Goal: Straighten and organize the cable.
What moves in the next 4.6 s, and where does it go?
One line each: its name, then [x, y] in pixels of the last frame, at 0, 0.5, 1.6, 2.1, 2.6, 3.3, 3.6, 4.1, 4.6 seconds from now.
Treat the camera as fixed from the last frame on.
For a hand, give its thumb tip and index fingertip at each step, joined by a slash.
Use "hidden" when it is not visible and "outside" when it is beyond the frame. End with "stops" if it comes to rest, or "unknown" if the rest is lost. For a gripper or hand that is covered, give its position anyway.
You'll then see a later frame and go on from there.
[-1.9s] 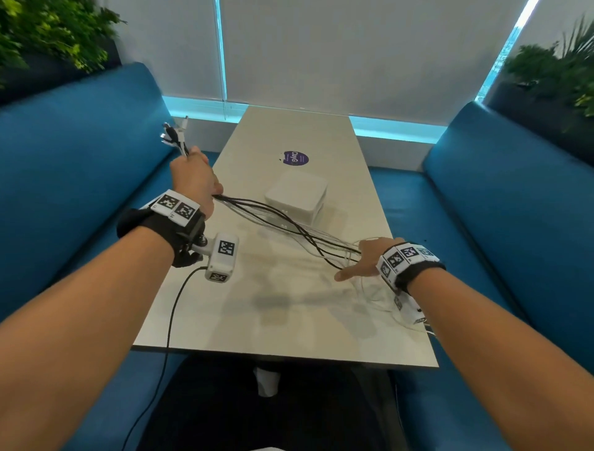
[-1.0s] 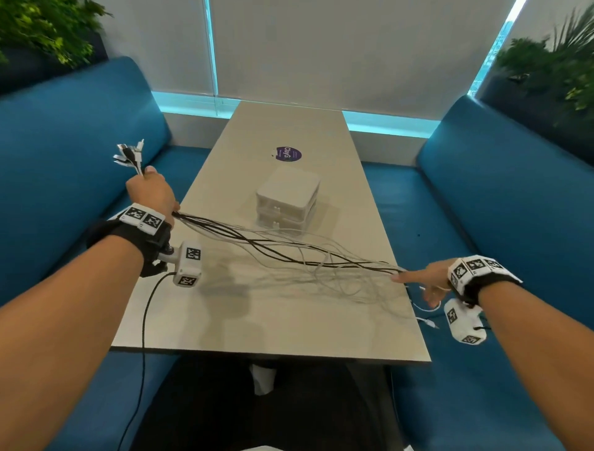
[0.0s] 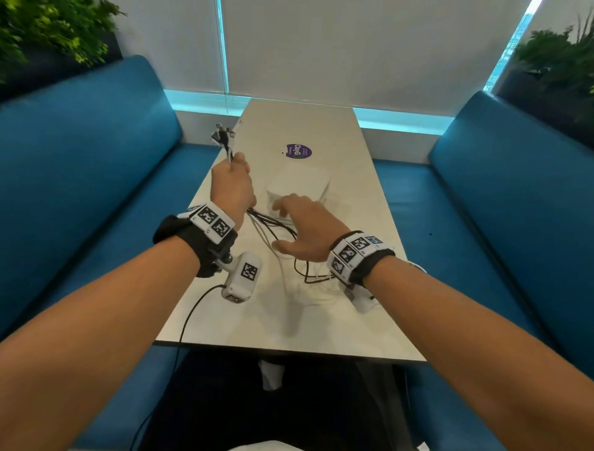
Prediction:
bundle of black and white cables: [269, 224] [279, 233] [285, 237] [289, 237] [273, 233] [267, 243] [273, 236] [275, 237] [279, 235]
left hand: [238, 157]/[245, 171] [190, 149]/[198, 160] [191, 169]/[195, 180] [191, 165]/[197, 178] [195, 178]/[184, 183] [177, 176]/[183, 190] [207, 177]/[189, 182] [184, 165]/[191, 174] [180, 170]/[188, 175]
right hand: [276, 243]/[279, 214] [340, 265]/[346, 260] [379, 256]/[385, 253] [369, 262]/[388, 259] [362, 243]/[379, 246] [369, 245]/[361, 250] [351, 260]/[355, 243] [380, 232]/[376, 224] [393, 219]/[377, 223]

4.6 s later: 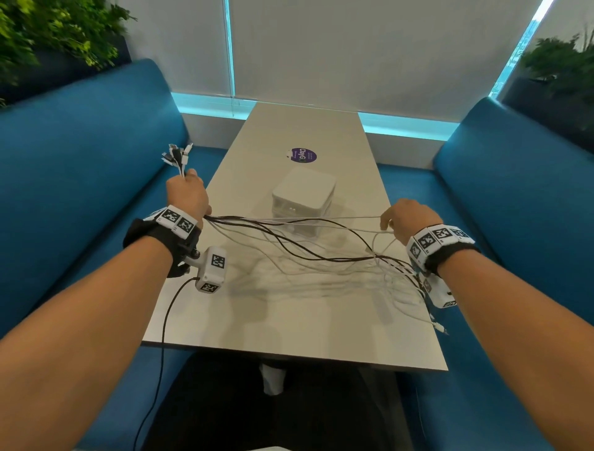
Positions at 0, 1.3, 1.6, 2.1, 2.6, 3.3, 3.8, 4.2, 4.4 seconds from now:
bundle of black and white cables: [283, 239] [288, 241] [285, 248] [288, 243] [285, 247] [285, 253] [282, 258] [288, 251] [283, 272]
left hand: [186, 174]/[194, 178] [206, 182]/[186, 179] [197, 190]/[183, 186] [188, 182]/[184, 191] [165, 177]/[171, 187] [168, 179]/[171, 194] [160, 184]/[164, 197] [162, 187]/[166, 200] [167, 191]/[171, 206]
right hand: [398, 225]/[381, 228] [398, 242]/[389, 240] [372, 253]/[382, 249] [394, 247]/[393, 239] [410, 241]/[409, 242] [390, 267]/[402, 250] [401, 253]/[421, 251] [437, 243]/[432, 245] [386, 250]/[387, 239]

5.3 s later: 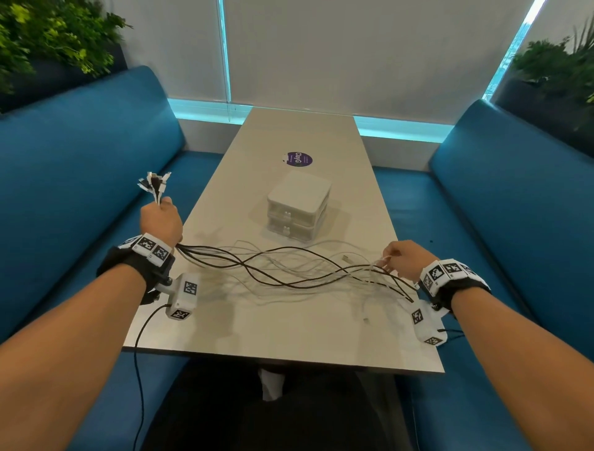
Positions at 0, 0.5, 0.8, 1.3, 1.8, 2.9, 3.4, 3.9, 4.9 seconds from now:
bundle of black and white cables: [278, 275] [278, 277] [282, 275] [291, 248] [289, 268] [288, 274] [288, 280] [289, 278] [283, 267]
left hand: [167, 201]/[176, 211] [166, 199]/[173, 209] [170, 197]/[178, 208] [176, 192]/[183, 202] [163, 190]/[167, 204] [165, 188]/[174, 199] [164, 191]/[173, 203] [165, 195]/[174, 207] [136, 186]/[145, 202]
right hand: [390, 259]/[384, 262] [414, 253]/[417, 256] [403, 253]/[404, 258] [430, 249]/[428, 234] [425, 258]/[432, 263] [421, 261]/[403, 264] [430, 290]/[441, 296] [408, 272]/[411, 272] [444, 280]/[450, 257]

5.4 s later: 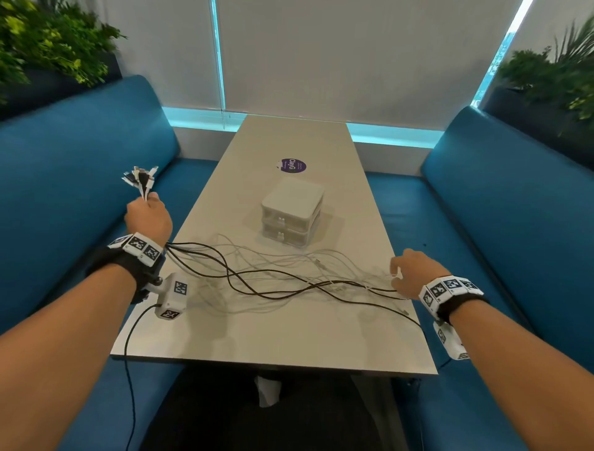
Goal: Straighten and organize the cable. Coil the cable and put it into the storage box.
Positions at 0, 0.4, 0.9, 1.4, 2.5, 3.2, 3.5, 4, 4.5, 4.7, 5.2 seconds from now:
bundle of black and white cables: [278, 281] [272, 280] [280, 269] [286, 275] [269, 224] [287, 244] [292, 265] [276, 265] [272, 229] [276, 229] [283, 246]
left hand: [151, 195]/[158, 211] [158, 196]/[166, 211] [150, 189]/[159, 203] [160, 184]/[169, 198] [200, 146]/[209, 162] [134, 149]/[142, 158] [149, 164]/[158, 172] [216, 171]/[222, 181] [219, 152]/[225, 171] [167, 152]/[175, 160] [151, 163]/[162, 171]
right hand: [398, 279]/[396, 276] [348, 299]/[355, 286] [416, 285]/[419, 292] [417, 271]/[418, 278] [292, 246]/[299, 252] [419, 297]/[442, 291] [420, 298]/[438, 305] [333, 258]/[341, 237] [264, 239]/[272, 250] [326, 262]/[336, 272] [420, 285]/[432, 297]

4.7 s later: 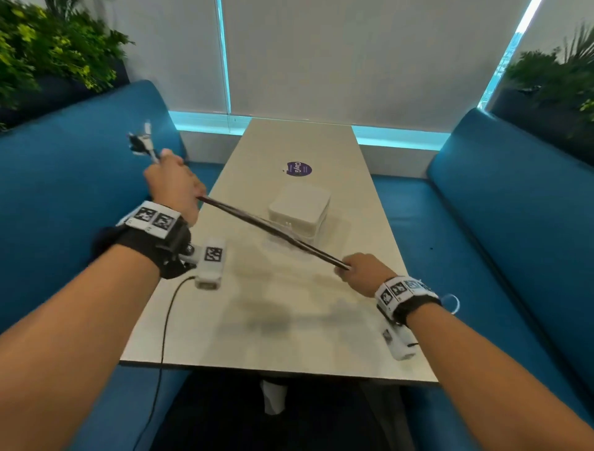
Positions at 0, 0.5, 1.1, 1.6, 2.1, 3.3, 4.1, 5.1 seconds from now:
bundle of black and white cables: [283, 234] [290, 251] [279, 256] [260, 234] [261, 274] [280, 265] [287, 251] [275, 246]
left hand: [175, 157]/[183, 166] [158, 169]/[169, 176] [218, 172]/[228, 188] [214, 185]/[229, 198] [214, 230]/[221, 242] [277, 273]/[267, 280] [276, 254]/[269, 252] [300, 245]/[291, 261]
right hand: [334, 268]/[343, 277] [428, 291]/[441, 302] [290, 274]/[303, 221] [259, 243]/[271, 253] [270, 272]/[279, 289] [285, 266]/[289, 276] [291, 259]/[295, 264] [285, 275]/[276, 281]

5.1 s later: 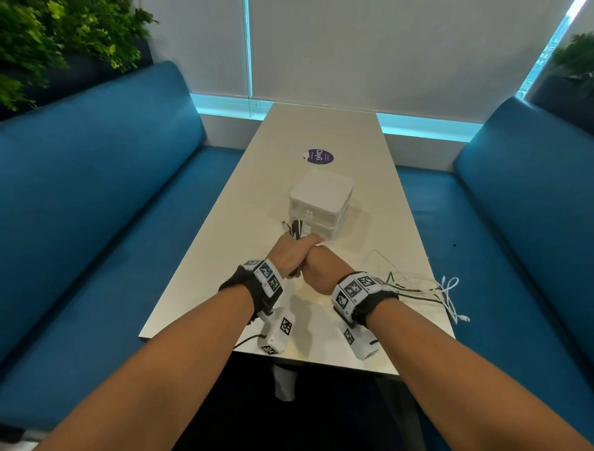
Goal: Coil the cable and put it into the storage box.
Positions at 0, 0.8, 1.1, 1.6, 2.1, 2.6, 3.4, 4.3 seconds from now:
bundle of black and white cables: [297, 234] [296, 266] [300, 271] [320, 262] [326, 260] [303, 220] [299, 223] [285, 238]
left hand: [323, 234]/[312, 250] [293, 201]/[291, 224] [315, 230]/[297, 248] [307, 278]/[302, 273] [316, 268]/[312, 259] [296, 217]/[286, 233] [314, 224]/[310, 233] [279, 198]/[279, 204]
right hand: [306, 264]/[297, 269] [302, 274]/[315, 282] [312, 274]/[330, 277] [326, 274]/[339, 267] [326, 269]/[336, 259] [331, 249]/[340, 254] [301, 255]/[301, 253] [376, 268]/[380, 268]

